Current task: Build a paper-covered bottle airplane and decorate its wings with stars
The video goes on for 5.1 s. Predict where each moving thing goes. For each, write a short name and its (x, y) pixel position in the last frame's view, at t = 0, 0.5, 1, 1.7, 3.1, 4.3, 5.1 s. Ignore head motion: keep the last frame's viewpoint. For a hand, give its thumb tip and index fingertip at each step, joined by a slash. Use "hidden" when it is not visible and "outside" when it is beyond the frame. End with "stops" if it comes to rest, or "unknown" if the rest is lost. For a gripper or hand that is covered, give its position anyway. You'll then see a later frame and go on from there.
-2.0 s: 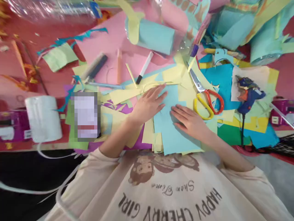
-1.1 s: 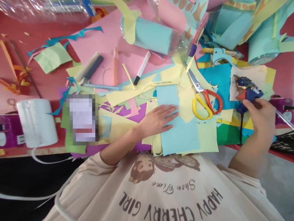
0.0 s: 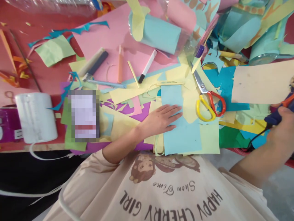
dark blue hot glue gun: (286, 106) (231, 99) (198, 100) (189, 102) (198, 102) (211, 104) (245, 97)
off-white paper mat: (262, 83) (252, 83) stops
right hand: (279, 110)/(277, 105) (213, 111)/(217, 114) (188, 107)/(192, 112) (181, 108)/(188, 114) (190, 108)/(198, 115) (200, 109)/(209, 118) (227, 106)/(228, 107)

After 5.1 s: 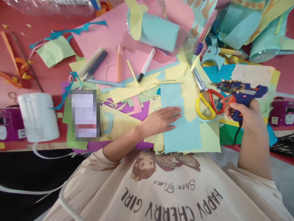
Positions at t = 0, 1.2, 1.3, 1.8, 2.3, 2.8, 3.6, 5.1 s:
thin yellow stick: (132, 73) (158, 66) (175, 89) (174, 95) (173, 97) stops
light blue rounded paper wing: (172, 120) (172, 120) (172, 120) (172, 120) (172, 120) (172, 120) (174, 114) (174, 113)
left hand: (176, 126)/(181, 115) (145, 83)/(146, 87) (158, 92)/(157, 96) (164, 98)/(162, 98) (162, 97)/(162, 98) (162, 98)/(161, 100) stops
right hand: (227, 104)/(228, 104) (216, 91)/(215, 94) (200, 94)/(198, 91) (186, 95)/(183, 94) (186, 97)/(185, 99) stops

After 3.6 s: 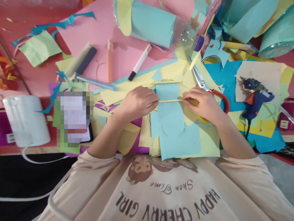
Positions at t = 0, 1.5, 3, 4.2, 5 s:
left hand: (158, 100)/(156, 103) (157, 98)/(155, 102) (166, 102)/(163, 101) (170, 104)/(170, 99) (167, 103)/(170, 97)
right hand: (184, 100)/(183, 103) (185, 99)/(184, 100) (178, 102)/(179, 97) (173, 104)/(173, 103) (174, 103)/(171, 100)

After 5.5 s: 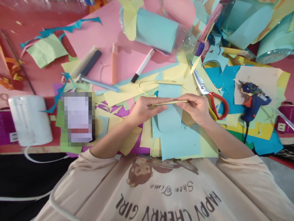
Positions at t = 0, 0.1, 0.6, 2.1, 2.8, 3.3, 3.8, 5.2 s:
thin yellow stick: (169, 103) (169, 102) (169, 101) (167, 99) (168, 101) (167, 106) (169, 100) (133, 79)
light blue rounded paper wing: (170, 117) (170, 117) (168, 117) (166, 116) (172, 119) (170, 122) (165, 117) (134, 99)
light blue paper wing with yellow stick: (170, 91) (170, 91) (170, 91) (170, 91) (170, 91) (168, 95) (168, 95) (136, 76)
long yellow paper offcut with loop: (139, 88) (139, 88) (139, 88) (139, 88) hidden hidden hidden (288, 30)
left hand: (170, 107)/(174, 100) (170, 108)/(175, 99) (168, 105)/(165, 80) (166, 101)/(162, 77) (137, 77)/(144, 87) (168, 106)/(170, 90) (165, 101)/(166, 92) (128, 72)/(130, 74)
right hand: (176, 104)/(173, 101) (177, 103)/(174, 100) (176, 104)/(174, 100) (199, 86)/(193, 100) (177, 100)/(177, 93) (177, 100)/(175, 87) (179, 101)/(174, 95) (269, 59)/(260, 51)

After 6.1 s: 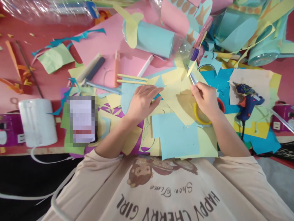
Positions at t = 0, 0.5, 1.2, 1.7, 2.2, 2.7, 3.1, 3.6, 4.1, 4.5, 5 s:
blue paper-covered bottle airplane with purple cap: (156, 40) (156, 40) (156, 40) (156, 40) (156, 40) (156, 40) (156, 40) (156, 40) (156, 40) (157, 30) (173, 80)
square pale yellow paper sheet: (178, 97) (178, 97) (166, 100) (163, 109) (162, 122) (164, 115) (171, 112) (174, 112) (175, 110) stops
left hand: (160, 96)/(164, 90) (165, 102)/(169, 97) (137, 83)/(144, 88) (149, 89)/(147, 93) (151, 95)/(151, 104) (147, 90)/(148, 98) (150, 94)/(146, 96) (148, 91)/(151, 89) (137, 78)/(140, 76) (140, 80)/(145, 80) (159, 106)/(163, 81)
right hand: (191, 86)/(196, 96) (185, 93)/(177, 89) (197, 84)/(188, 80) (198, 83)/(195, 86) (199, 82)/(196, 93) (185, 96)/(180, 91) (190, 90)/(188, 88) (192, 89)/(190, 88) (194, 66)/(189, 66) (174, 57)/(178, 31) (182, 117)/(184, 96)

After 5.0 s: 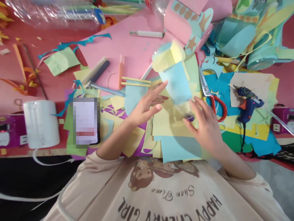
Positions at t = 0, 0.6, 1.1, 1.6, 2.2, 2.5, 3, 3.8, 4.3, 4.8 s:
thin yellow stick: (136, 85) (136, 85) (136, 85) (136, 85) (136, 85) (136, 85) (137, 85) (140, 91) (153, 97) (178, 97)
light blue rounded paper wing: (135, 99) (135, 99) (135, 99) (135, 99) (135, 99) (135, 99) (139, 103) (144, 102) (148, 95) (168, 110)
blue paper-covered bottle airplane with purple cap: (177, 83) (177, 84) (172, 87) (181, 107) (175, 100) (173, 97) (174, 96) (176, 80) (173, 72) (173, 72)
left hand: (163, 108)/(167, 84) (170, 109)/(168, 86) (123, 72)/(142, 78) (167, 106)/(170, 95) (165, 104)/(164, 87) (165, 102)/(167, 87) (137, 88)/(133, 81) (139, 89)/(136, 91) (149, 102)/(147, 110) (167, 107)/(164, 95)
right hand: (185, 119)/(187, 98) (177, 113)/(186, 89) (195, 97)/(189, 81) (196, 89)/(199, 86) (181, 100)/(183, 88) (181, 98)/(181, 86) (181, 101)/(185, 83) (183, 80)/(177, 72) (206, 65)/(196, 70) (175, 106)/(173, 107)

